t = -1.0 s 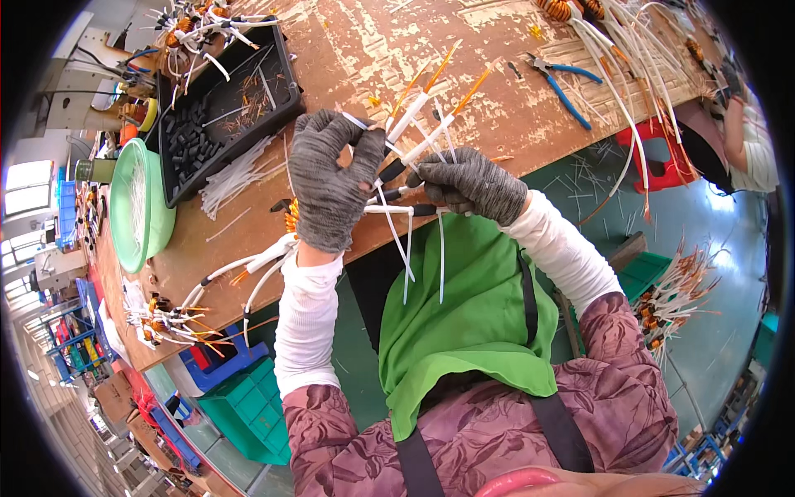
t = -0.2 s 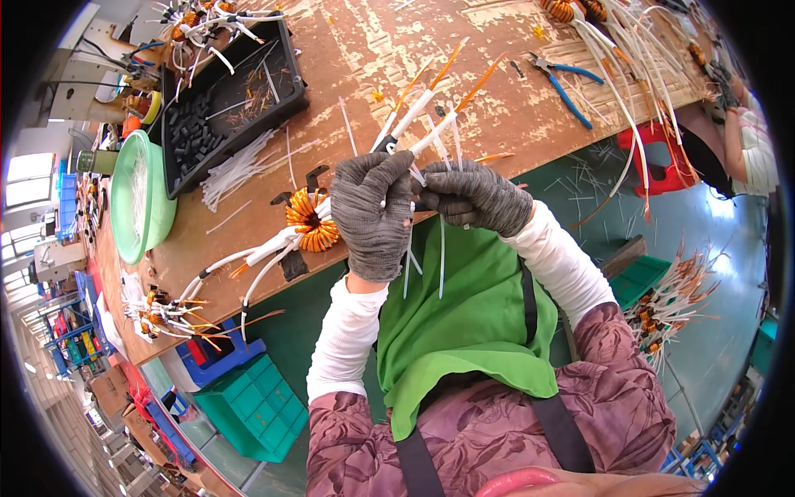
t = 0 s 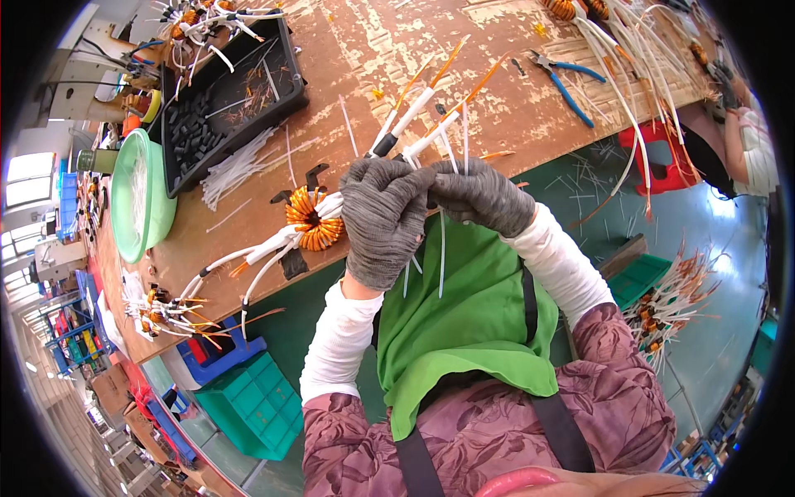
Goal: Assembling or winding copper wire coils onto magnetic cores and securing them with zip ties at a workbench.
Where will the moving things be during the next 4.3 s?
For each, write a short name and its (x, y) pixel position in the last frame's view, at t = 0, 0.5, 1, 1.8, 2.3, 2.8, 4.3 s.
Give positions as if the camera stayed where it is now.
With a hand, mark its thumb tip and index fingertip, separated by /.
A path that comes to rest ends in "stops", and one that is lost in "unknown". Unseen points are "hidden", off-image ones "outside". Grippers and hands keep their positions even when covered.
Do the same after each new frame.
copper-wound toroidal coil with white-sleeved leads: (316, 217) (316, 217) (321, 217) (301, 228) (334, 225) (298, 210) (306, 224)
white zip tie: (418, 185) (422, 212) (405, 249) stops
white zip tie: (447, 149) (428, 283) (426, 180) (379, 197) (341, 137) (368, 182) (392, 193)
small bunch of white zip ties: (466, 139) (442, 285) (433, 179) (405, 170) (417, 121) (415, 134) (413, 149)
left hand: (419, 188)/(428, 172) (421, 180)/(426, 163) (342, 230)/(305, 191) (406, 206)/(402, 185) (327, 130)/(328, 126) (365, 183)/(371, 162) (425, 183)/(418, 165)
right hand: (438, 182)/(418, 188) (432, 273)/(422, 266) (442, 173)/(439, 160) (422, 200)/(401, 211) (423, 150)/(406, 153) (413, 170)/(406, 181) (428, 219)/(407, 208)

